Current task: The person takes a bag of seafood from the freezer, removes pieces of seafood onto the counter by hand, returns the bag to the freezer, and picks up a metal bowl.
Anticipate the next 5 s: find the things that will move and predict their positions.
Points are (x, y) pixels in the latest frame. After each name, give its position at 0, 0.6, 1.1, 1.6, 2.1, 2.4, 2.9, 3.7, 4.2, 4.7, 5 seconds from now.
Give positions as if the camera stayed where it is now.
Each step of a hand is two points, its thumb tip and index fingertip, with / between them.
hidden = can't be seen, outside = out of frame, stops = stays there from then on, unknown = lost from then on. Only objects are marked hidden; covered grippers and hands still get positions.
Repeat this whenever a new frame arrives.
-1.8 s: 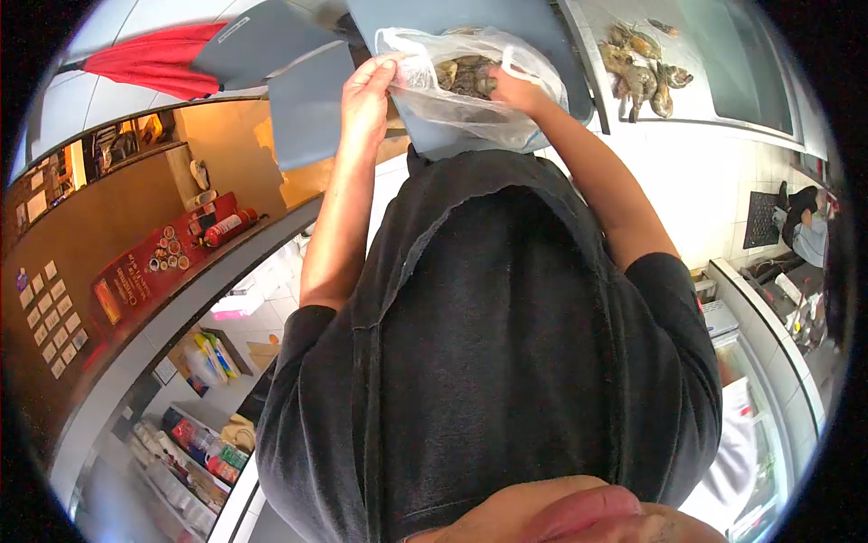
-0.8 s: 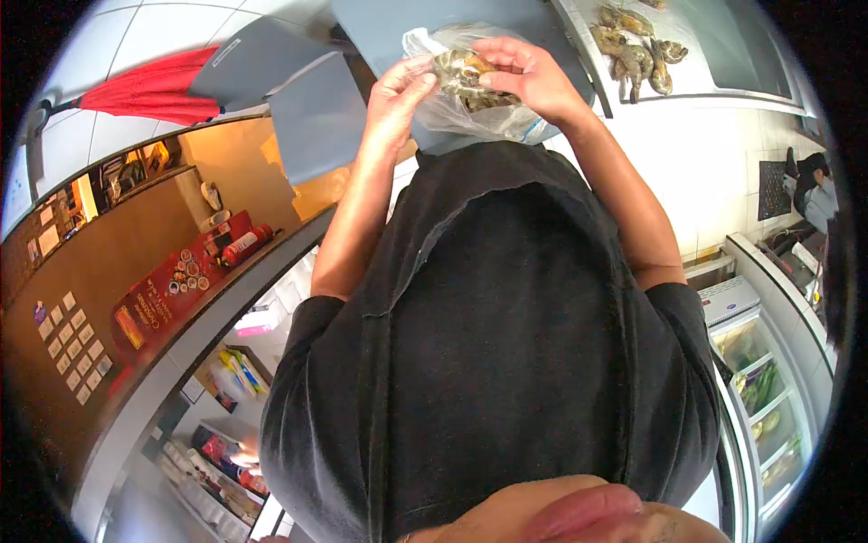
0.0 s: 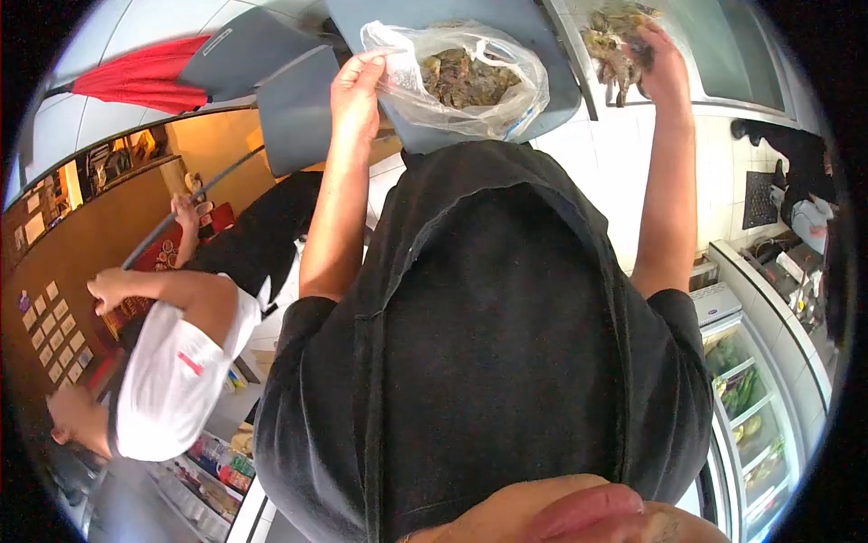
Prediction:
translucent white plastic bag with handles: (461, 81) (457, 77) (458, 72) (442, 80) (450, 79) (452, 80) (453, 82) (434, 79) (410, 87) stops
handful of raw seafood: (624, 35) outside outside outside outside hidden hidden hidden hidden hidden hidden
handful of raw seafood: hidden hidden hidden (436, 85) (493, 81) (508, 81) (654, 40) (614, 37) stops
left hand: (382, 60)/(387, 53) (380, 52)/(386, 45) (377, 52)/(383, 45) (359, 69)/(366, 62) (371, 62)/(377, 57) (383, 61)/(388, 54) (373, 62)/(380, 55) (362, 62)/(370, 56) (346, 77)/(355, 72) (342, 78)/(350, 74) (337, 86)/(343, 81)
right hand: (640, 29)/(632, 18) outside (436, 69)/(435, 55) (438, 92)/(435, 76) (505, 84)/(504, 67) (525, 74)/(513, 60) (663, 42)/(653, 29) (489, 51)/(494, 43) (444, 78)/(429, 51) (456, 84)/(449, 69) (451, 91)/(449, 66)

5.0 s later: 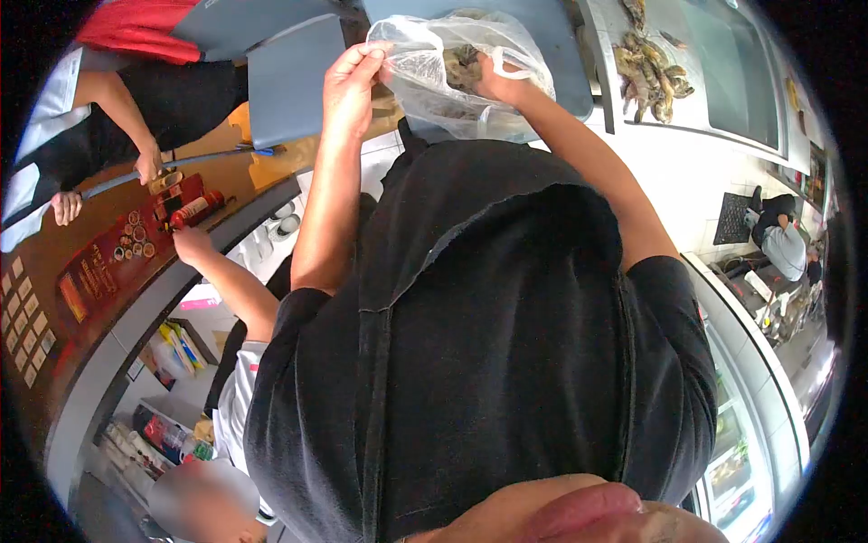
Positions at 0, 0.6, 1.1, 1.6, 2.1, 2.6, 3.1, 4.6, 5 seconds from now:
translucent white plastic bag with handles: (461, 75) (469, 76) (482, 71) (478, 71) (467, 73) (475, 74) (471, 72) (489, 75) (485, 78)
handful of raw seafood: (464, 65) (485, 67) (627, 51) (638, 58) (636, 57) (636, 57) (636, 57) hidden hidden
handful of raw seafood: hidden hidden hidden hidden (445, 73) (507, 58) hidden (661, 91) (666, 91)
right hand: (478, 80)/(478, 54) (500, 80)/(488, 37) (632, 65)/(631, 45) (620, 61)/(627, 47) (448, 81)/(456, 61) (523, 62)/(528, 48) (443, 76)/(440, 64) (678, 104)/(679, 101) (686, 108)/(698, 119)

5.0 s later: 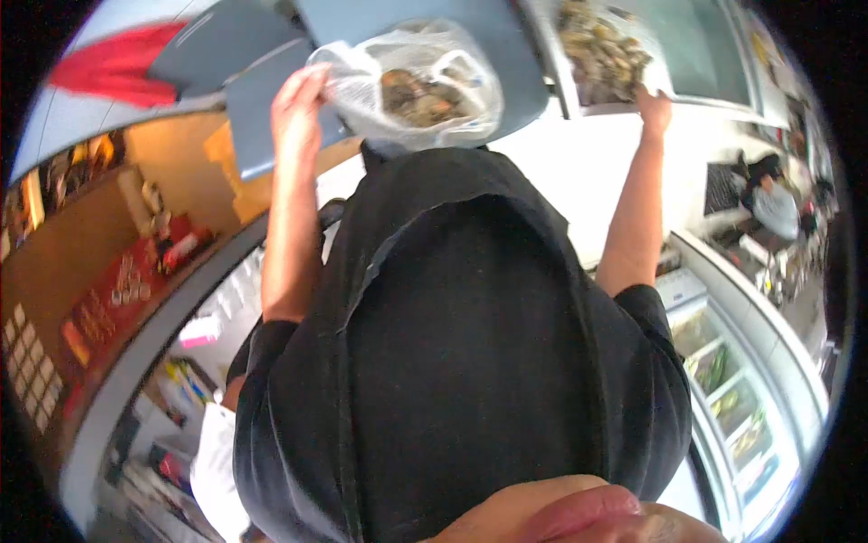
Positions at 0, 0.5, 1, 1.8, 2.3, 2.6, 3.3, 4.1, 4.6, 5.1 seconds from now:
translucent white plastic bag with handles: (418, 90) (408, 92) (391, 93) (395, 90) (424, 78) (425, 81) (399, 91) (389, 102) (384, 104) (382, 108)
handful of raw seafood: hidden hidden hidden (419, 71) (648, 70) (630, 77) (630, 77) (630, 77) (630, 77) hidden
left hand: (317, 75)/(326, 67) (315, 76)/(324, 74) (309, 84)/(320, 80) (306, 87)/(315, 81) (322, 66)/(331, 61) (332, 65)/(340, 59) (307, 92)/(314, 86) (300, 108)/(309, 103) (297, 113)/(304, 108) (307, 112)/(315, 109)
right hand: (641, 79)/(657, 89) (478, 46)/(474, 27) (440, 66)/(427, 51) (428, 72)/(436, 52) (658, 72)/(658, 71) (641, 77)/(654, 79) (460, 138)/(461, 130) (415, 125)/(421, 106) (420, 128)/(418, 109) (436, 124)/(442, 114)

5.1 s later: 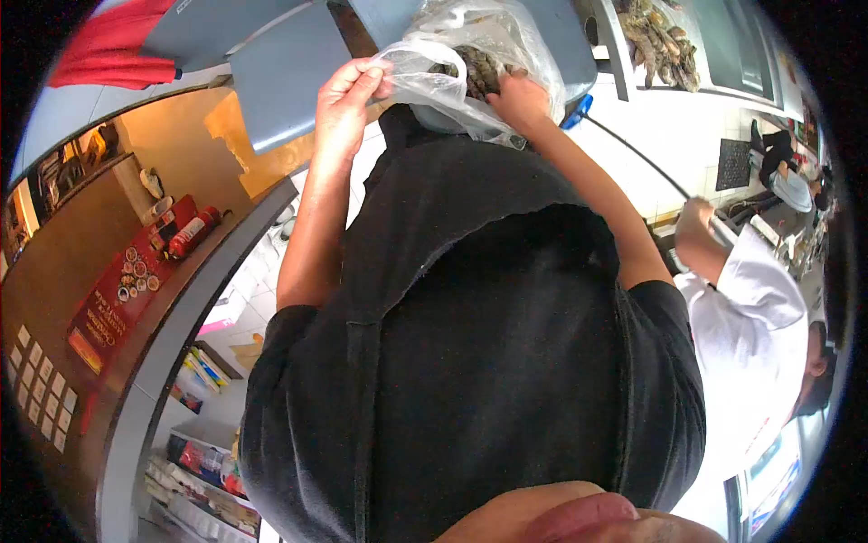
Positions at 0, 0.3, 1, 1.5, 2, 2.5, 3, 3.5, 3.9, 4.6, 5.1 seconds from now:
translucent white plastic bag with handles: (472, 73) (472, 73) (488, 63) (486, 62) (481, 56) (507, 59) (486, 69) (459, 74) (454, 75) (453, 81) (466, 70)
handful of raw seafood: hidden hidden (502, 62) (482, 66) (518, 73) (662, 77) (653, 78) stops
left hand: (377, 70)/(386, 67) (379, 66)/(390, 65) (389, 43)/(400, 41) (383, 42)/(391, 40) (381, 32)/(390, 30) (400, 24)/(412, 23) (385, 45)/(396, 44) (353, 51)/(366, 50) (356, 58)/(369, 54) (396, 84)/(386, 65) (399, 85)/(390, 66)
right hand: (500, 94)/(505, 83) (504, 87)/(509, 77) (518, 67)/(520, 54) (499, 68)/(487, 44) (531, 59)/(519, 58) (670, 87)/(668, 85) (669, 80)/(678, 88) (515, 110)/(511, 107) (508, 117)/(500, 92) (491, 49)/(476, 32) (449, 99)/(444, 89)

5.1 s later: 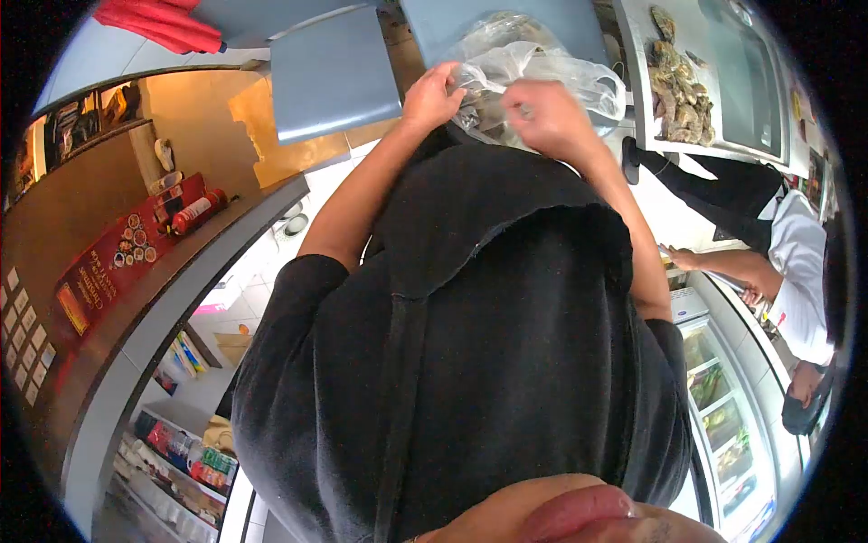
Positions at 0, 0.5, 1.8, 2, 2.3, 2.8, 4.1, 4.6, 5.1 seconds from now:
translucent white plastic bag with handles: (536, 87) (528, 87) (501, 91) (487, 95) (494, 91) (484, 88) (512, 97) (511, 94) (547, 95)
clear plastic bag of seafood: (502, 35) (502, 35) (471, 70) (473, 69) (477, 66) (475, 65) (483, 105) (490, 113) (506, 83)
left hand: (461, 89)/(456, 70) (456, 81)/(466, 61) (413, 39)/(416, 36) (419, 33)/(424, 30) (437, 28)/(440, 27) (416, 33)/(419, 33) (448, 107)/(442, 93) (442, 105)/(446, 98) (479, 111)/(487, 108)
right hand: (526, 108)/(521, 98) (469, 98)/(464, 84) (453, 64)/(451, 62) (508, 61)/(506, 56) (530, 80)/(525, 66) (496, 32)/(493, 24) (519, 124)/(520, 129) (525, 144)/(527, 124) (622, 135)/(619, 119)

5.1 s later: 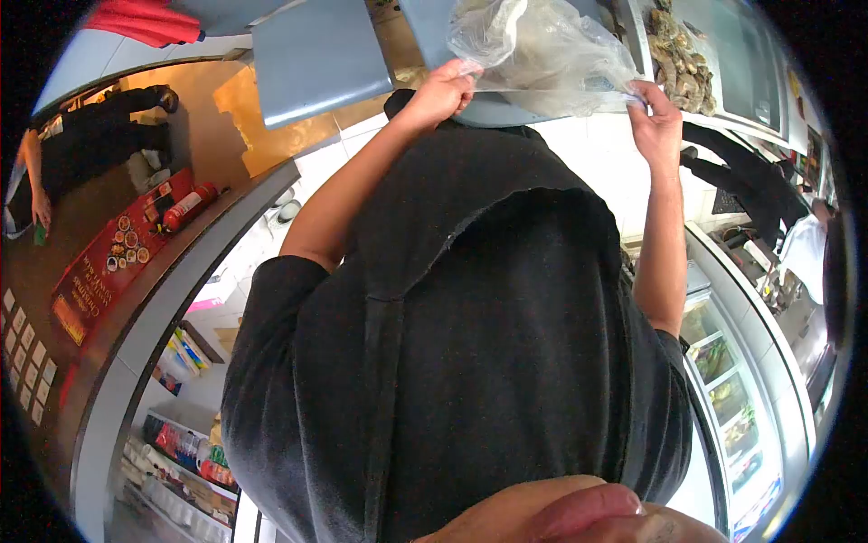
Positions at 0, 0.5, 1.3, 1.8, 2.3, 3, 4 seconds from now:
translucent white plastic bag with handles: (542, 60) (536, 80) (539, 72) (537, 71) (523, 68) (515, 45) outside
clear plastic bag of seafood: (496, 52) (504, 53) (487, 62) (480, 56) (459, 50) (472, 60) (488, 55)
left hand: (468, 80)/(476, 76) (483, 86)/(474, 46) (454, 9)/(452, 4) (453, 2)/outside (424, 8)/(426, 4) outside outside
right hand: (626, 103)/(623, 85) (523, 36)/(530, 5) (598, 41)/(590, 36) (486, 43)/(486, 35) (494, 38)/(493, 36) outside unknown

